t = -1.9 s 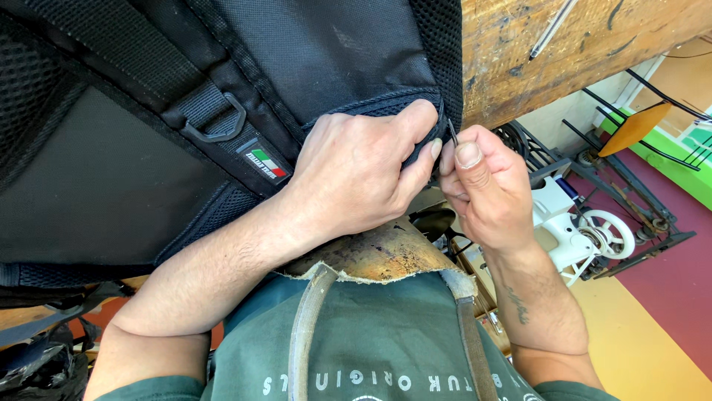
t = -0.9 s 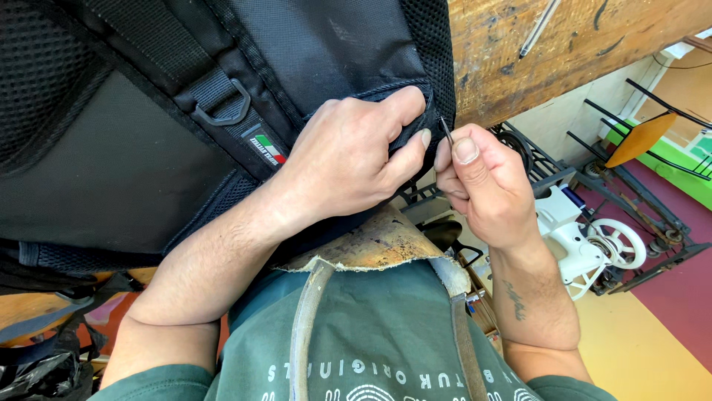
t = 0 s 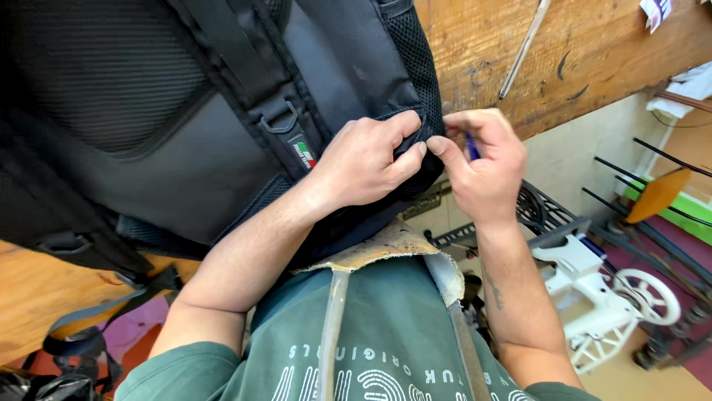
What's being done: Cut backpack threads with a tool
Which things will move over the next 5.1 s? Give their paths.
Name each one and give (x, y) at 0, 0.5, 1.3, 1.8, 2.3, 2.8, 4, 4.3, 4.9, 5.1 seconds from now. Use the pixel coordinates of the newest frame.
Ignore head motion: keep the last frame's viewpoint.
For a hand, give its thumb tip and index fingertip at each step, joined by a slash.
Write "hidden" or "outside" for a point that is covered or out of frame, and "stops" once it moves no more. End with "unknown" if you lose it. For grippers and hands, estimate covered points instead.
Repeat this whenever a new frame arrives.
blue-handled thread snips: (471, 146) (466, 148) (467, 183) (441, 144) (442, 141) (441, 133) (459, 135) (461, 125) stops
black backpack: (222, 123) (211, 112) (220, 120) (219, 139) (220, 139) (220, 140) (233, 146) stops
left hand: (428, 146)/(401, 147) (433, 142)/(404, 154) (427, 139)/(403, 157) (427, 144)/(401, 151) (426, 142)/(401, 149) (422, 141)/(400, 151) (422, 143)/(399, 150) (422, 146)/(395, 153) (434, 134)/(393, 153) (422, 136)/(387, 151)
right hand: (432, 136)/(454, 125) (439, 134)/(448, 136) (476, 166)/(442, 178) (448, 154)/(429, 178) (451, 149)/(430, 173) (448, 143)/(432, 164) (436, 119)/(442, 124) (444, 115)/(446, 117) (435, 117)/(440, 114) (435, 117)/(436, 118)

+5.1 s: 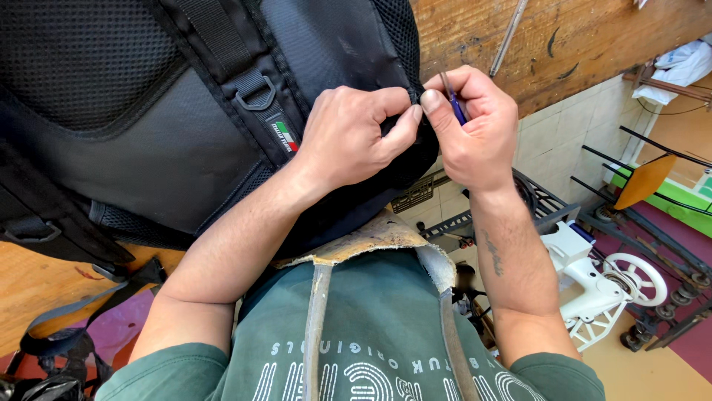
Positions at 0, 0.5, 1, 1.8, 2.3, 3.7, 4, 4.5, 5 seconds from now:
blue-handled thread snips: (454, 102) (474, 96) (432, 114) (428, 103) (432, 111) (453, 99) (460, 136) (464, 138) (465, 129)
black backpack: (214, 120) (221, 111) (218, 124) (214, 123) (217, 119) (225, 119) (228, 120) (239, 125) (253, 121)
left hand: (414, 110)/(379, 128) (414, 107)/(390, 129) (412, 109)/(386, 128) (409, 109)/(389, 127) (412, 112)/(388, 129) (402, 126)/(376, 135) (405, 123)/(378, 137) (422, 137)/(380, 159) (421, 137)/(377, 160)
right hand: (427, 90)/(429, 92) (463, 102)/(447, 103) (449, 114)/(424, 150) (439, 106)/(433, 141) (435, 112)/(433, 140) (425, 97)/(431, 98) (427, 138)/(433, 122) (433, 133)/(436, 132) (437, 129)/(437, 129)

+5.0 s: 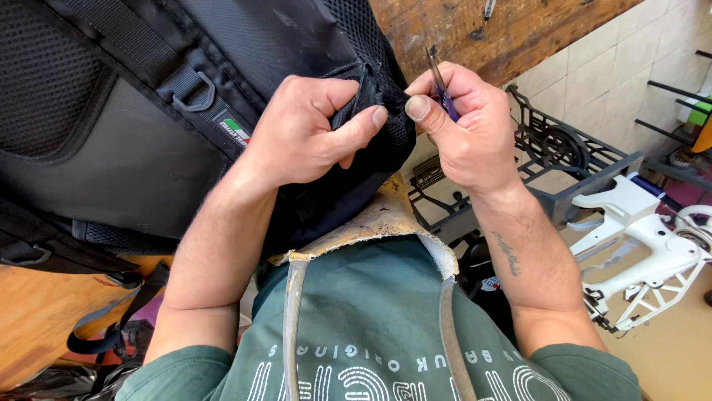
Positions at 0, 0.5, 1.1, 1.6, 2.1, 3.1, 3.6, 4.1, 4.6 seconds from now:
blue-handled thread snips: (443, 94) (426, 154) (419, 144) (408, 120) (403, 116) (443, 92) (445, 102) (455, 101) (447, 111)
black backpack: (191, 125) (197, 131) (192, 141) (193, 141) (193, 141) (194, 142) (189, 145) (203, 149) (205, 158)
left hand: (385, 113)/(339, 147) (384, 106)/(337, 135) (385, 107)/(331, 123) (386, 107)/(332, 121) (384, 109)/(331, 121) (375, 116)/(336, 140) (381, 113)/(363, 147) (388, 126)/(371, 157) (380, 141)/(370, 164)
right hand: (408, 100)/(412, 99) (435, 157)/(416, 175) (424, 141)/(415, 170) (418, 124)/(418, 162) (411, 126)/(418, 160) (413, 92)/(421, 92) (404, 119)/(413, 97) (412, 116)/(426, 96) (405, 133)/(420, 111)

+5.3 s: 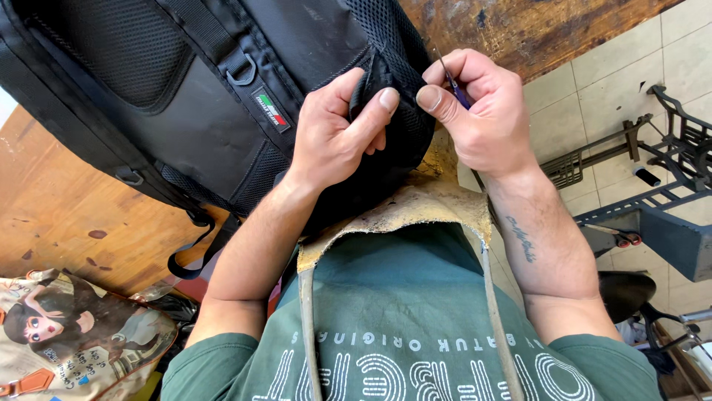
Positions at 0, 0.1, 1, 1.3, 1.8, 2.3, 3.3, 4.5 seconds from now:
blue-handled thread snips: (456, 88) (459, 86) (453, 83) (451, 82) (438, 95) (440, 95) (440, 89) (437, 66)
black backpack: (230, 106) (230, 103) (228, 93) (230, 94) (230, 92) (235, 92) (234, 91) (229, 85)
left hand: (394, 92)/(371, 127) (390, 94)/(366, 129) (386, 93)/(369, 137) (381, 98)/(362, 142) (396, 99)/(371, 137) (393, 102)/(375, 143) (386, 98)/(373, 136) (374, 69)/(364, 111)
right hand: (418, 90)/(429, 85) (422, 85)/(431, 81) (423, 86)/(430, 83) (421, 86)/(426, 84) (408, 98)/(423, 102) (412, 93)/(418, 102) (404, 92)/(416, 91) (402, 64)/(412, 70)

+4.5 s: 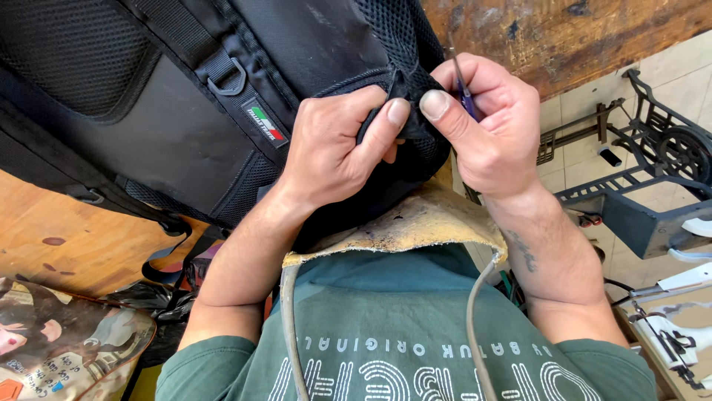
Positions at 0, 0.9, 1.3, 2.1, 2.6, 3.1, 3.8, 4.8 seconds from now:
blue-handled thread snips: (465, 96) (457, 161) (450, 138) (433, 97) (520, 106) (478, 93) (530, 105) (428, 100)
black backpack: (220, 111) (227, 110) (232, 116) (236, 119) (234, 121) (237, 119) (238, 118) (236, 126)
left hand: (399, 104)/(381, 143) (408, 97)/(374, 128) (412, 94)/(372, 119) (416, 98)/(383, 113) (412, 98)/(373, 115) (407, 101)/(365, 122) stops
right hand: (426, 91)/(434, 95) (466, 152)/(441, 169) (461, 122)/(437, 154) (440, 102)/(433, 141) (467, 125)/(490, 111) (440, 84)/(454, 82) (505, 107)/(517, 74) (431, 115)/(441, 100)

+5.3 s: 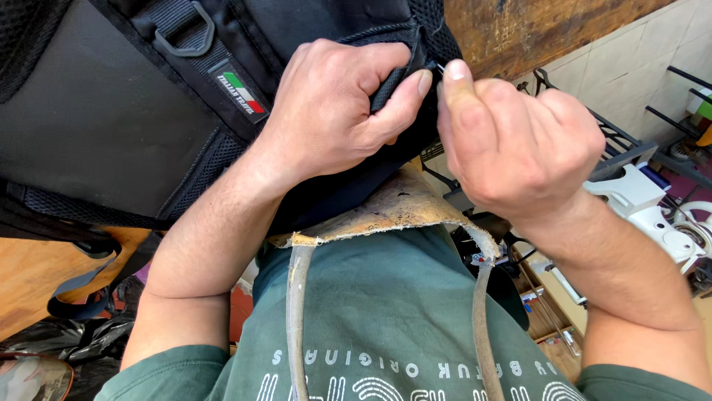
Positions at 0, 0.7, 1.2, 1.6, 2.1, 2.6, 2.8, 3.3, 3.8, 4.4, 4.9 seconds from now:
blue-handled thread snips: (441, 68) (505, 56) (508, 55) (501, 70) (497, 65) (479, 122) (471, 117) (445, 84) (512, 88) (463, 65) (481, 71)
black backpack: (206, 109) (208, 100) (210, 97) (203, 92) (202, 89) (204, 92) (203, 96) (202, 100) (205, 95) (197, 89) (200, 87)
left hand: (422, 77)/(367, 99) (425, 71)/(369, 93) (418, 72)/(364, 96) (444, 80)/(378, 110) (424, 75)/(371, 104) (426, 70)/(380, 103) (426, 71)/(380, 103) (427, 72)/(375, 103) (428, 71)/(383, 109) (417, 74)/(368, 97) (433, 76)/(363, 107)
right hand: (450, 80)/(455, 69) (447, 67)/(462, 71) (454, 49)/(464, 60) (445, 75)/(460, 85) (447, 66)/(461, 63) (460, 126)/(497, 93) (457, 119)/(483, 99) (450, 106)/(462, 83) (452, 82)/(471, 69) (453, 62)/(459, 61) (439, 74)/(455, 89)

